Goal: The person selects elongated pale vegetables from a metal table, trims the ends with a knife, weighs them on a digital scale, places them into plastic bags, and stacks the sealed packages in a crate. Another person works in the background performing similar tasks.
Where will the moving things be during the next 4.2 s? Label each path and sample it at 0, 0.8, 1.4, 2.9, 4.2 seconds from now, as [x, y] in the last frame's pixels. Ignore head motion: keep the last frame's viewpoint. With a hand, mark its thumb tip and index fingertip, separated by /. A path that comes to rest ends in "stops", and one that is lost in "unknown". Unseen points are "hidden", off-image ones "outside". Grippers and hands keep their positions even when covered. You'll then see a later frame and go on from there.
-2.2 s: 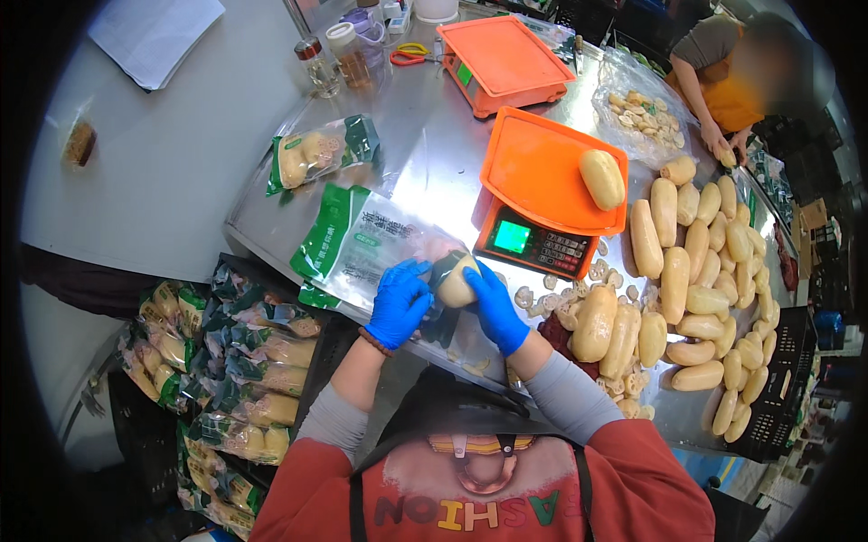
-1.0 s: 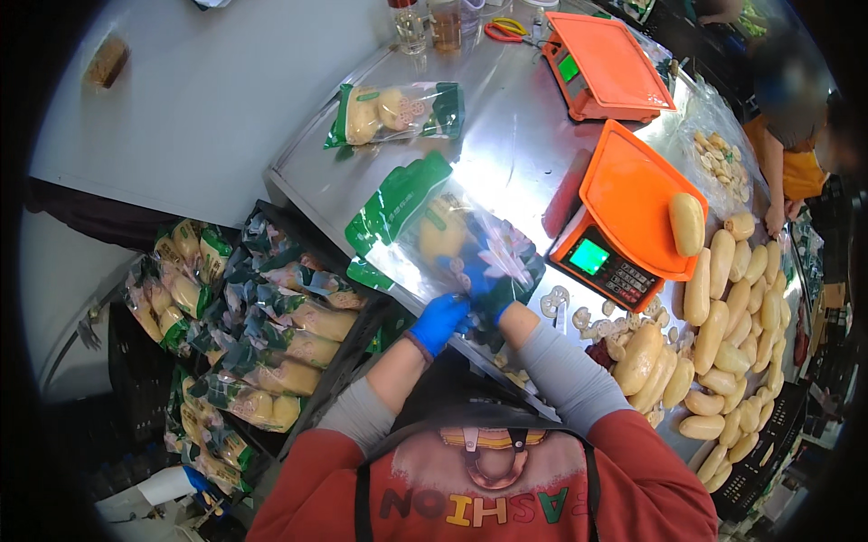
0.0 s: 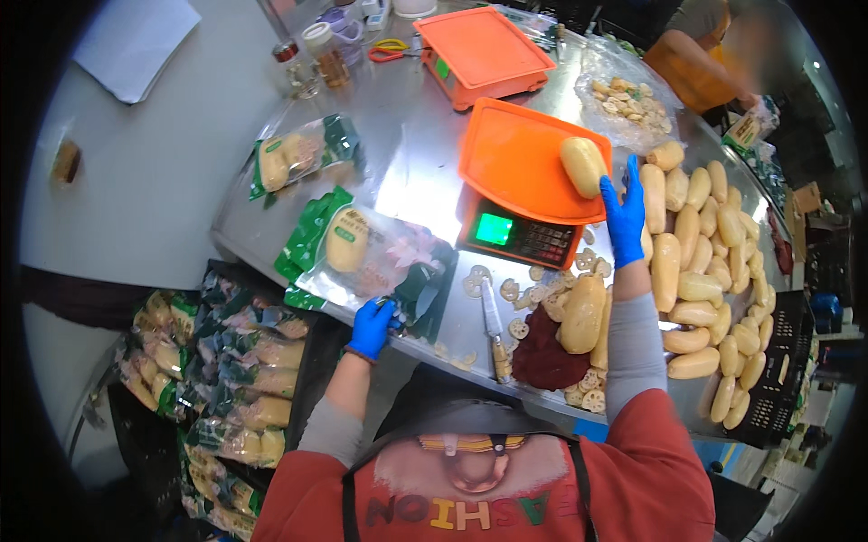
short peeled lotus root: [346, 241] [346, 241] [339, 247] [217, 314] [210, 363]
peeled lotus root: [585, 167] [403, 266] [385, 264] [241, 340] [230, 369]
green and clear plastic bag: [369, 255] [358, 254] [357, 255] [223, 345] [215, 371]
left hand: [393, 303]/[397, 306] [398, 306]/[402, 311] [413, 319]/[420, 317] [247, 367]/[250, 349] [242, 373]/[219, 371]
right hand: [604, 186]/[627, 164] [412, 290]/[408, 284] [394, 293]/[387, 284] [275, 391]/[238, 378] [369, 342]/[358, 324]

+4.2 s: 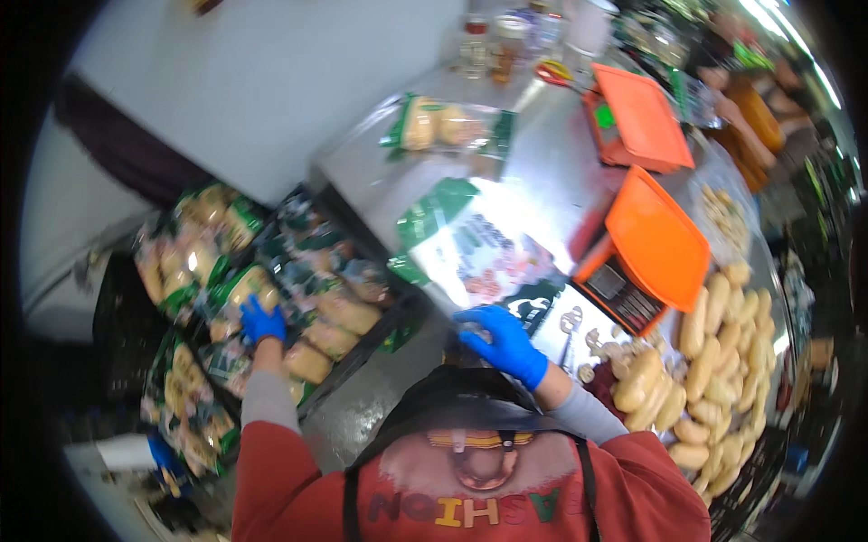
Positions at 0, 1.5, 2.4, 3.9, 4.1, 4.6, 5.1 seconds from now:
green and clear plastic bag: [248, 294] hidden [291, 320] hidden hidden hidden hidden
stubby peeled lotus root: hidden [755, 348] [747, 353] [680, 262] stops
left hand: [275, 306]/[250, 294] [458, 276]/[456, 278] [474, 281]/[472, 282] [475, 287]/[471, 278] [480, 288]/[476, 280] [495, 296]/[490, 289] [494, 279]/[485, 275]
right hand: [467, 338]/[462, 317] [746, 357]/[768, 352] [748, 370]/[744, 343] [691, 442]/[698, 441] [687, 460]/[694, 460] [647, 448]/[655, 446] [632, 447]/[639, 448]

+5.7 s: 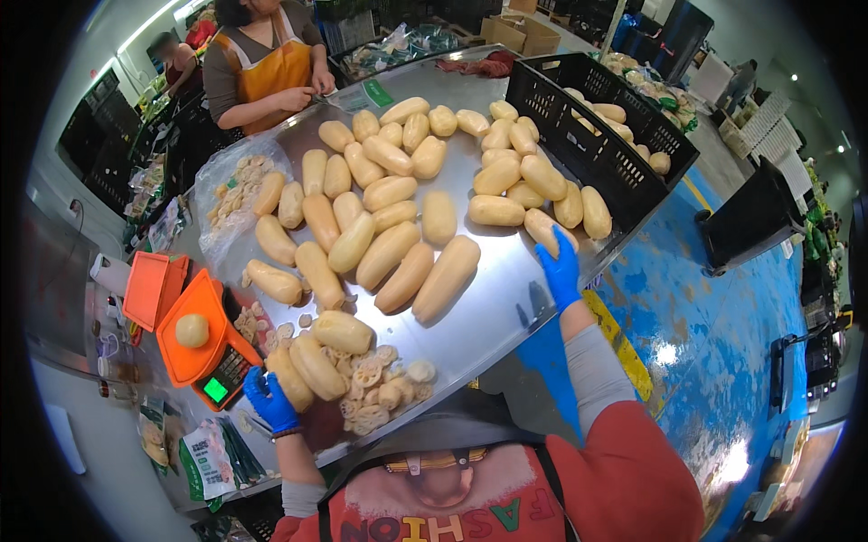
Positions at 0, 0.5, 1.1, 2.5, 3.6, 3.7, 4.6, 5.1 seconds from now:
plump peeled lotus root: [542, 176] [535, 185] [400, 300] [383, 324] stops
slender peeled lotus root: [523, 141] [523, 141] [523, 141] [373, 322] [322, 366] [312, 385] [274, 496] [277, 455]
large peeled lotus root: [498, 135] [498, 135] [498, 135] [499, 140] [477, 162] [450, 189] [206, 283] [194, 296]
left hand: [269, 375]/[256, 368] [362, 333]/[344, 311] [390, 297]/[391, 286] [345, 328]/[361, 319] [306, 365]/[323, 350] [294, 381]/[308, 367] [273, 490]/[272, 481] [284, 448]/[266, 447]
right hand: [537, 247]/[556, 227] [540, 197]/[552, 165] [488, 182]/[487, 156] [490, 149]/[513, 132] [516, 158]/[485, 159] [459, 200]/[454, 165] [214, 300]/[197, 267] [204, 309]/[185, 284]

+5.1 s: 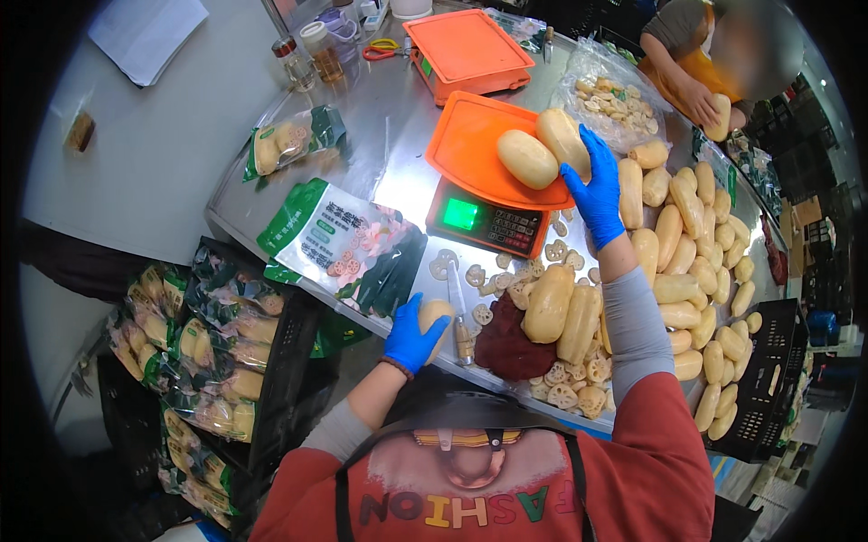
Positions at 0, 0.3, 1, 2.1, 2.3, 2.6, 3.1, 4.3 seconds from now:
stubby peeled lotus root: [528, 159] [528, 159] [480, 304] stops
large peeled lotus root: [564, 144] [558, 142] [565, 145] [524, 170] [458, 221] [424, 258] [396, 257] [300, 276]
green and clear plastic bag: [345, 248] [345, 248] [345, 248] [342, 245] [343, 244] [337, 243] [324, 227] [302, 279]
left hand: [444, 324]/[416, 297] [455, 318]/[427, 287] [449, 337]/[424, 299] [366, 283]/[365, 277] [382, 289]/[379, 277] [368, 275]/[371, 276] [366, 268]/[370, 254] [333, 304]/[328, 285]
right hand: [565, 168]/[583, 133] [554, 176]/[571, 133] [473, 324]/[496, 279] [565, 186]/[547, 179] [515, 230]/[473, 225] [470, 269]/[452, 262] [424, 268]/[418, 263] [358, 321]/[348, 300]

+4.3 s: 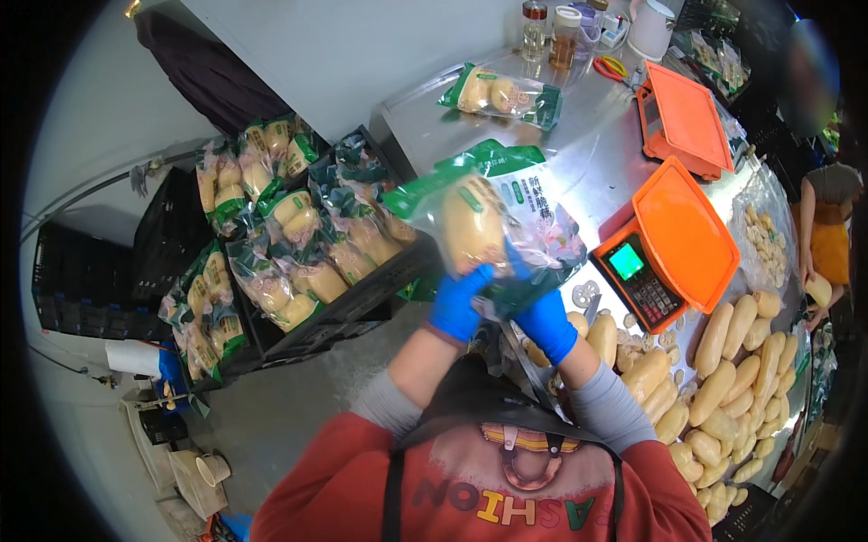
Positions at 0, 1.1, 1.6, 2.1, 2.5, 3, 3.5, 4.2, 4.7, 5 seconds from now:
stubby peeled lotus root: [576, 325] [599, 342] [627, 352] [636, 333] [608, 349] stops
slender peeled lotus root: [556, 340] [556, 340] [555, 324] [535, 304] [556, 287] [615, 299] [609, 396] [636, 404] [649, 439] [643, 437]
large peeled lotus root: [473, 226] [334, 186] stops
green and clear plastic bag: [475, 230] [336, 189] stops
left hand: [488, 270]/[491, 249] [435, 220]/[420, 192] [552, 341]/[559, 289] [535, 305]/[537, 279] [555, 280]/[557, 263] [613, 289]/[615, 272] [620, 363]/[615, 401] [647, 388]/[640, 407] [662, 430]/[652, 432] [656, 429]/[650, 429]
right hand: [496, 297]/[499, 274] [584, 363]/[620, 344] [643, 374]/[631, 350] [627, 350]/[651, 326] [591, 364]/[622, 349] [659, 483]/[667, 477] [630, 463]/[646, 451] [644, 504]/[652, 502] outside outside

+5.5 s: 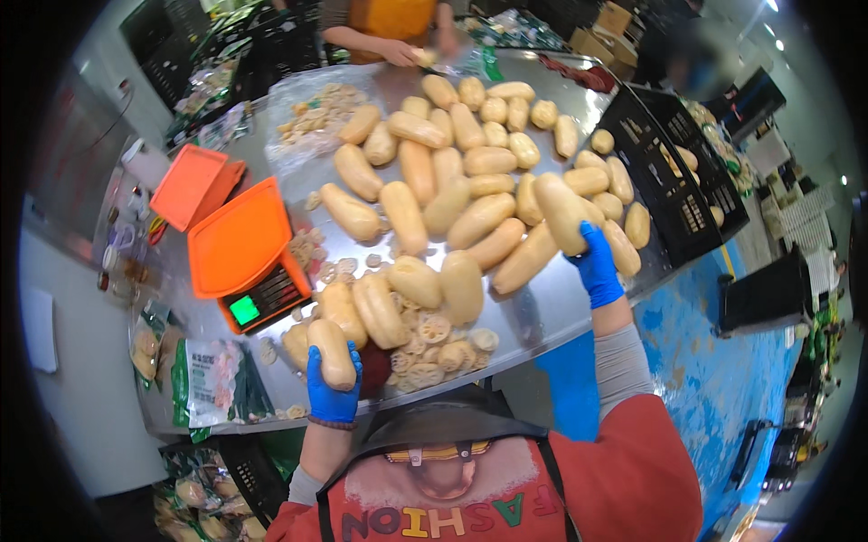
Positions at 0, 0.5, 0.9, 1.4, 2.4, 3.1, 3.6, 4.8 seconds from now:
slender peeled lotus root: [331, 354] [268, 424] [285, 389] [291, 388] stops
thick peeled lotus root: [564, 214] [267, 229] [250, 222] [238, 238] [238, 233] [234, 257] [232, 352] [259, 365]
left hand: [311, 349]/[336, 339] [260, 423]/[257, 410] [299, 391]/[255, 377] [294, 391]/[258, 374] [241, 395]/[240, 388] [235, 395]/[240, 396] [235, 384]/[231, 382] [240, 373]/[260, 352]
right hand: [584, 225]/[582, 216] [273, 241]/[291, 194] [251, 233]/[270, 196] [288, 204]/[277, 178] [251, 244]/[247, 206] [240, 256]/[244, 238] [237, 331]/[239, 341] [315, 394]/[304, 368]

